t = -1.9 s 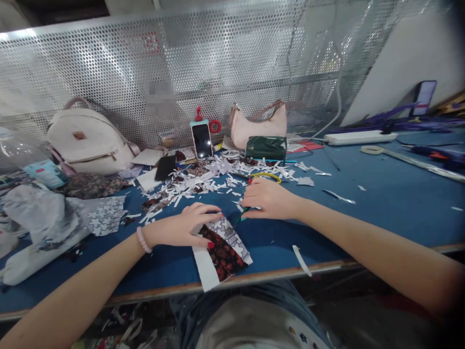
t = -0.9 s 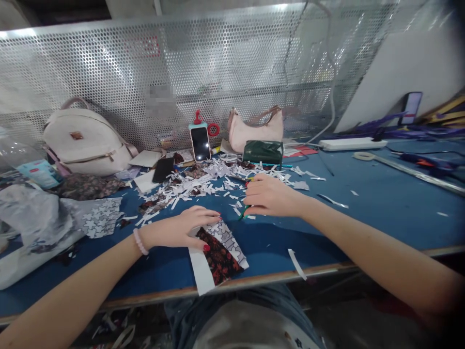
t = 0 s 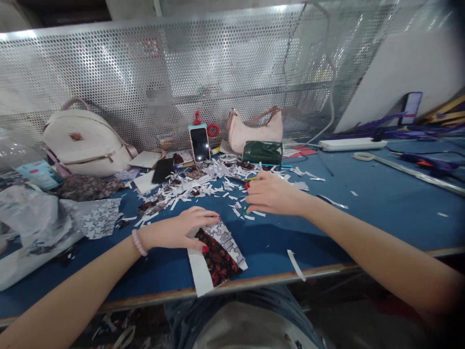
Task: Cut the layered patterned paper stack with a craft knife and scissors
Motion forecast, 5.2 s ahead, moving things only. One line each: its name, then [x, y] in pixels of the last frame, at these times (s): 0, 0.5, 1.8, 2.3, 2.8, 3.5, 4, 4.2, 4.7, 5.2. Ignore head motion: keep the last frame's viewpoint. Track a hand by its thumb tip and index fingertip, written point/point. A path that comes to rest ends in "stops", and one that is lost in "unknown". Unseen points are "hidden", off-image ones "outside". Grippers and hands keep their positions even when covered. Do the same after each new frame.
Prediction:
green craft knife: [246, 207] [237, 223] [240, 220] [237, 225] [238, 226] [243, 204] [242, 203] [241, 204] stops
left hand: [206, 249]/[224, 221] [208, 248]/[224, 222] [207, 248]/[225, 227] [211, 241]/[225, 243] [210, 242]/[224, 242] [216, 250]/[232, 241] [215, 240]/[221, 237] [217, 235]/[218, 238] [214, 231]/[213, 236] [206, 221]/[205, 226]
right hand: [244, 211]/[254, 207] [238, 222]/[249, 215] [240, 221]/[249, 214] [241, 222]/[251, 213] [242, 221]/[251, 213] [243, 198]/[256, 200] [244, 197]/[256, 200] [243, 199]/[255, 201] stops

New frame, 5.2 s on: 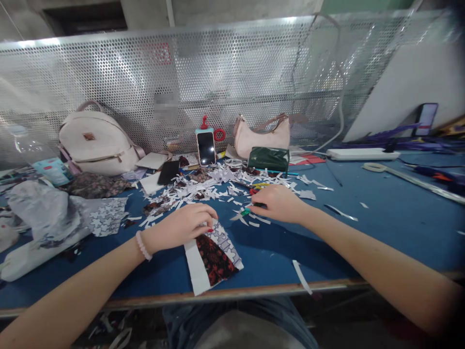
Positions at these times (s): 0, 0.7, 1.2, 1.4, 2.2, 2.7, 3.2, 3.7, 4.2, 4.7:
green craft knife: [246, 212] [245, 215] [245, 216] [244, 217] [241, 230] [243, 218] [239, 226] [235, 236] [234, 238] [239, 234]
left hand: [211, 225]/[209, 230] [194, 208]/[208, 201] [194, 208]/[198, 208] [196, 211]/[197, 213] [211, 230]/[217, 226] stops
right hand: [248, 206]/[260, 210] [246, 209]/[259, 211] [246, 210]/[257, 213] [245, 212]/[256, 214] [238, 230]/[251, 222] [246, 216]/[255, 210] [238, 225]/[247, 221] [232, 235]/[244, 232] [237, 238]/[252, 237] [242, 234]/[254, 232]

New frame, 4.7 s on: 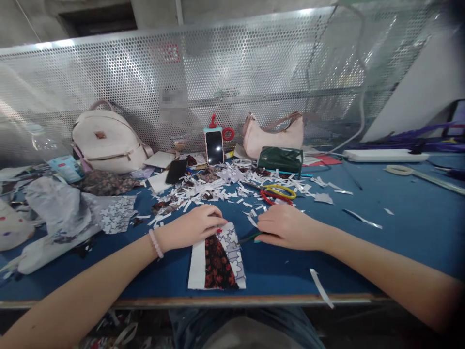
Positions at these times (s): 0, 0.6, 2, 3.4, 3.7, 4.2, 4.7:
green craft knife: [251, 238] [249, 241] [253, 237] [249, 244] [249, 244] [259, 244] [247, 238]
left hand: [220, 229]/[229, 226] [220, 229]/[228, 225] [219, 228]/[229, 225] [218, 225]/[225, 223] [219, 227]/[228, 224] [221, 236]/[236, 231] [217, 240]/[232, 231]
right hand: [254, 238]/[266, 236] [254, 243]/[265, 242] [253, 236]/[262, 238] [248, 243]/[261, 243] [249, 242]/[261, 243] [261, 241]/[272, 243] [250, 236]/[251, 236]

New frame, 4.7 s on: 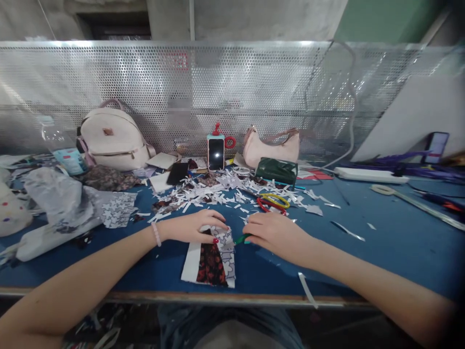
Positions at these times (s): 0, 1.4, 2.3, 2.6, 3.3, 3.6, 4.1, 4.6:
right hand: [246, 238]/[247, 239] [257, 233]/[263, 239] [254, 233]/[261, 241] [253, 233]/[258, 237] [252, 235]/[258, 237] [247, 237]/[254, 239] [257, 235]/[262, 243] [252, 235]/[257, 239]

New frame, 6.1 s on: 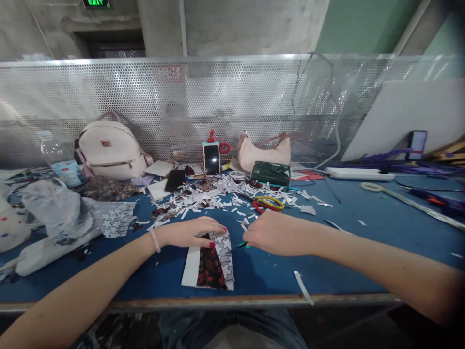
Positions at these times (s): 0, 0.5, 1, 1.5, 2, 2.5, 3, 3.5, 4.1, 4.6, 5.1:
green craft knife: [243, 245] [245, 247] [245, 251] [243, 249] [251, 252] [264, 257] [253, 255] [249, 249] [253, 247] [246, 248] [247, 247]
right hand: [253, 241]/[258, 245] [256, 245]/[260, 249] [264, 247]/[263, 256] [264, 246]/[262, 256] [259, 253]/[261, 258] [270, 256]/[263, 255] [255, 253]/[257, 256] [253, 247]/[262, 253] [260, 242]/[268, 250] [251, 246]/[258, 250] [255, 246]/[262, 251]

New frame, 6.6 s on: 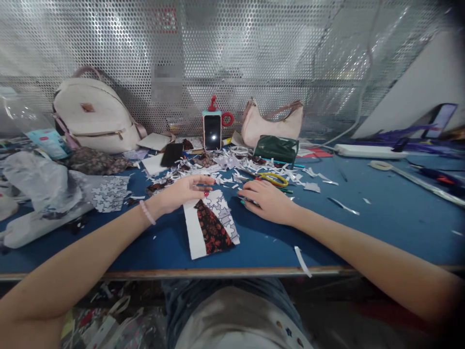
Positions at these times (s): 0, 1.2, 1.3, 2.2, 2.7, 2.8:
layered patterned paper stack: [210, 225] [223, 211] [221, 212] [219, 215] [217, 213] [217, 212]
left hand: [210, 196]/[216, 184] [205, 189]/[204, 169] [201, 181]/[201, 163] unknown

